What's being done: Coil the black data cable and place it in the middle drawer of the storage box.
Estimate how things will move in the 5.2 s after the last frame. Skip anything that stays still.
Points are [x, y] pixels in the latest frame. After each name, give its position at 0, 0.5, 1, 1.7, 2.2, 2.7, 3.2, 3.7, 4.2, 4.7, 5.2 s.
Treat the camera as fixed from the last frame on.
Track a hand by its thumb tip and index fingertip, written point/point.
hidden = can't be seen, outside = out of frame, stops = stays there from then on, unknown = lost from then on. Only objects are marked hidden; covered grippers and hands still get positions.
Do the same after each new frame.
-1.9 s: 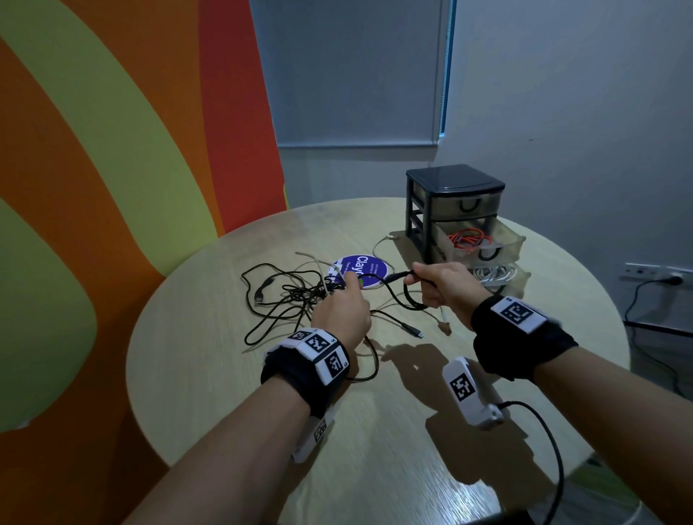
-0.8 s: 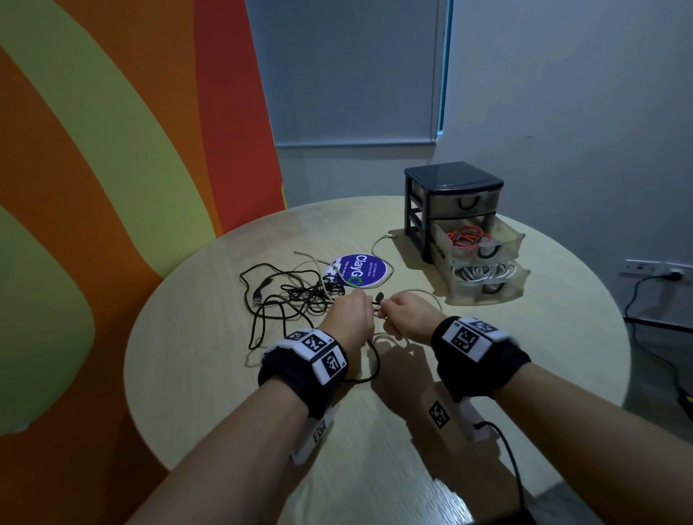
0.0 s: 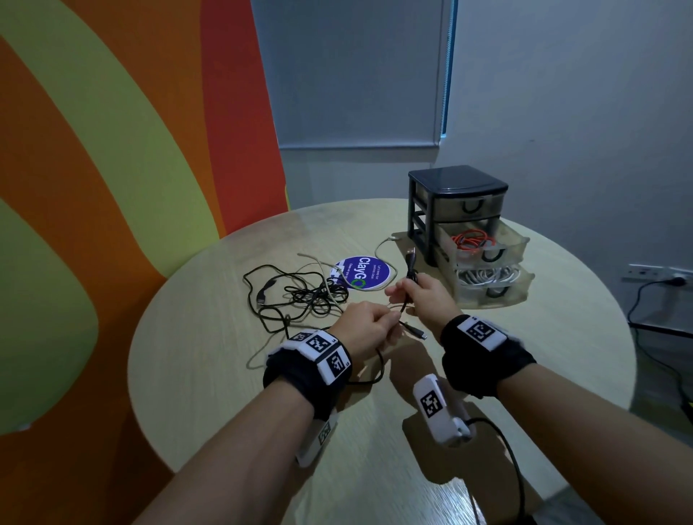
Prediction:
black data cable: [405, 303] [416, 294] [407, 304] [394, 307] [406, 288] [407, 297] [400, 323] [389, 314] [399, 313] [443, 293] [408, 318]
left hand: [398, 308]/[399, 331] [404, 294]/[374, 323] [393, 300]/[366, 307] [382, 286]/[382, 295] [387, 299]/[395, 313] [394, 301]/[374, 317] [398, 323]/[408, 304] [377, 308]/[382, 309] [400, 317]/[388, 325] [413, 322]/[370, 338] [377, 289]/[367, 297]
right hand: [403, 280]/[398, 286] [434, 253]/[435, 265] [412, 276]/[433, 291] [385, 279]/[384, 314] [431, 250]/[414, 254] [410, 256]/[408, 289] [384, 291]/[415, 316] [379, 320]/[375, 315] [400, 297]/[401, 306] [449, 255]/[457, 265] [396, 292]/[395, 309]

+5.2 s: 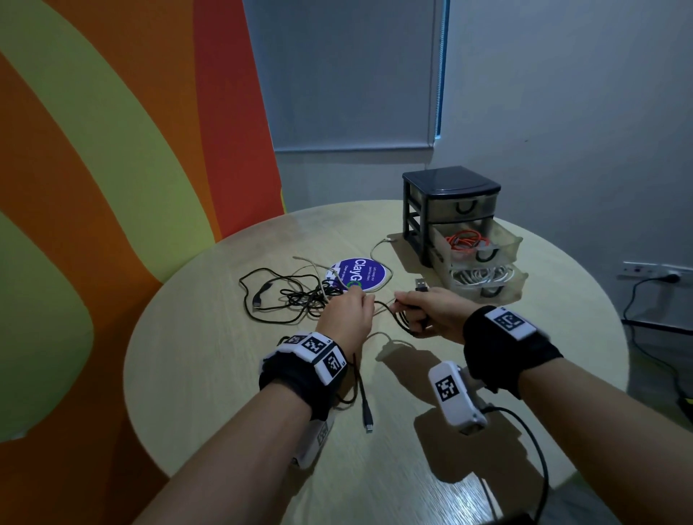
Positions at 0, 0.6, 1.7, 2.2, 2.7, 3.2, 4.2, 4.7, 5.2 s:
black data cable: [403, 319] [401, 291] [401, 313] [396, 308] [421, 285] [409, 299] [414, 292] [408, 303] [402, 316]
left hand: [372, 290]/[362, 299] [392, 298]/[390, 293] [386, 304]/[368, 303] [370, 295]/[374, 280] [395, 298]/[394, 314] [388, 296]/[357, 322] [397, 308]/[409, 312] [407, 318]/[375, 330] [386, 309]/[377, 294]
right hand: [391, 293]/[390, 310] [392, 273]/[382, 284] [400, 266]/[385, 300] [378, 276]/[372, 305] [430, 251]/[413, 259] [410, 269]/[432, 291] [410, 253]/[391, 260] [403, 269]/[430, 291] [382, 288]/[394, 316]

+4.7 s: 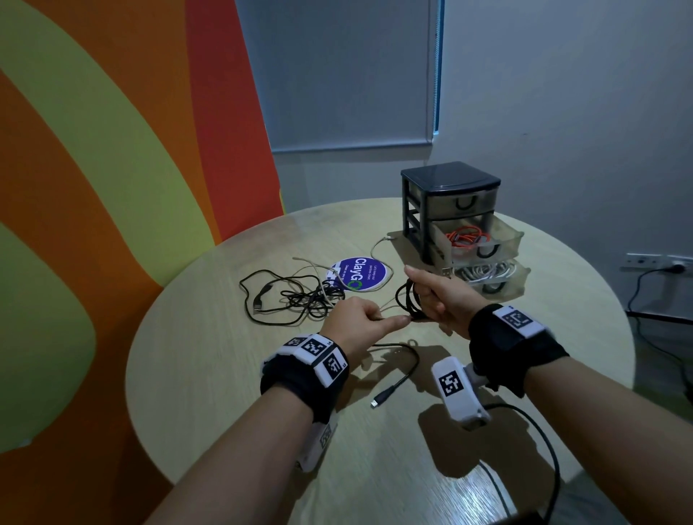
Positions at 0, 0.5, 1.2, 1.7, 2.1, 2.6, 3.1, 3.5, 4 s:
black data cable: [409, 302] [404, 315] [404, 297] [411, 294] [418, 298] [408, 329] [411, 342] [390, 319] [387, 312]
left hand: [408, 317]/[376, 330] [387, 308]/[378, 293] [391, 299]/[395, 294] [403, 297]/[390, 337] [388, 318]/[380, 331] [398, 327]/[409, 306] [412, 338]/[416, 324] [380, 301]/[381, 307] [382, 293]/[382, 301]
right hand: [403, 267]/[431, 289] [382, 287]/[394, 315] [396, 270]/[381, 291] [410, 261]/[423, 281] [417, 285]/[449, 289] [402, 300]/[419, 312] [389, 290]/[415, 332] [390, 322]/[382, 317] [394, 302]/[390, 309]

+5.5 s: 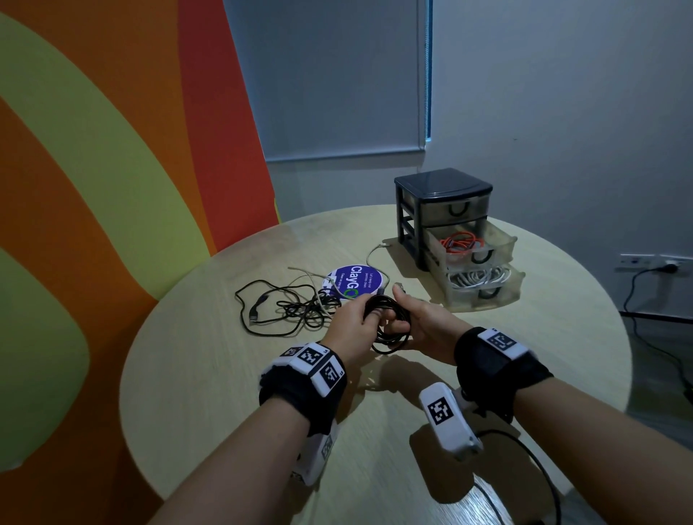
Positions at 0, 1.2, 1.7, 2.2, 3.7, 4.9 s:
black data cable: [388, 324] [401, 306] [394, 308] [394, 308] [401, 326] [400, 319]
left hand: [381, 305]/[387, 302] [366, 305]/[388, 275] [373, 302]/[373, 284] [378, 303]/[372, 276] [380, 293]/[393, 316] [367, 292]/[369, 306]
right hand: [391, 284]/[389, 315] [416, 276]/[407, 295] [398, 283]/[395, 296] [391, 284]/[393, 297] [405, 338]/[382, 328] [406, 316]/[418, 316]

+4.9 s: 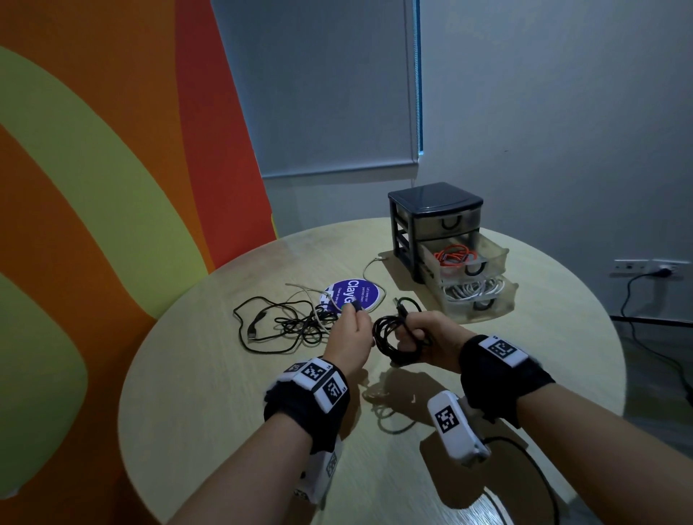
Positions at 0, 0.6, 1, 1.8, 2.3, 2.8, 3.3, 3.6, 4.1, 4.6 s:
black data cable: [396, 334] [388, 331] [397, 326] [390, 325] [380, 325] [380, 324] [374, 327] [372, 328] [372, 327] [386, 331]
left hand: [363, 308]/[366, 322] [349, 294]/[360, 289] [391, 296]/[394, 310] [385, 309]/[383, 302] [362, 318]/[368, 305] [360, 315]/[367, 298] [359, 322]/[362, 299] [363, 322]/[360, 303] [360, 324]/[358, 306] [373, 320]/[375, 316]
right hand: [401, 332]/[413, 331] [378, 298]/[389, 323] [390, 293]/[386, 312] [397, 302]/[385, 312] [387, 303]/[373, 309] [396, 310]/[380, 307] [379, 321]/[370, 333] [361, 302]/[356, 324] [362, 325]/[367, 334] [385, 333]/[384, 336]

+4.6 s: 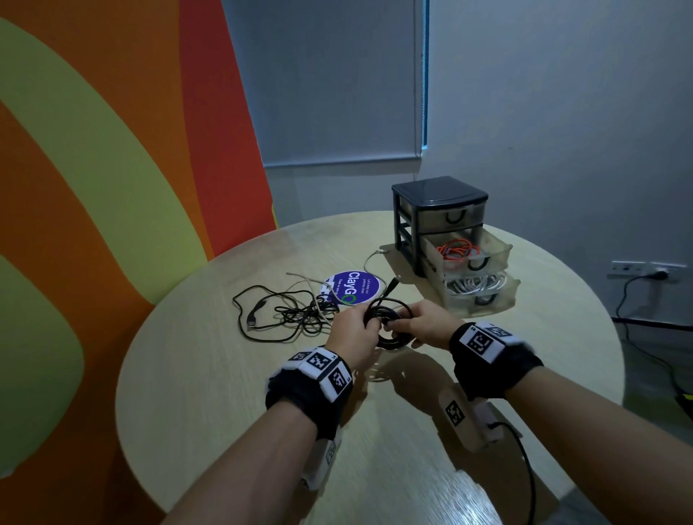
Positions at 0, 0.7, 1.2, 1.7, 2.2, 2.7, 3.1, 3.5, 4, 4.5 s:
left hand: [375, 311]/[377, 308] [370, 312]/[379, 309] [378, 313]/[393, 305] [384, 321]/[391, 295] [379, 307]/[383, 290] [379, 298]/[383, 295] [368, 292]/[376, 299] [365, 293]/[371, 291] [384, 307]/[378, 291] [374, 307]/[373, 287]
right hand: [387, 324]/[385, 328] [381, 320]/[376, 321] [390, 322]/[388, 306] [393, 316]/[400, 300] [389, 298]/[383, 295] [392, 299]/[383, 297] [385, 300]/[376, 295] [373, 318]/[375, 291] [384, 304]/[379, 296] [394, 302]/[397, 299]

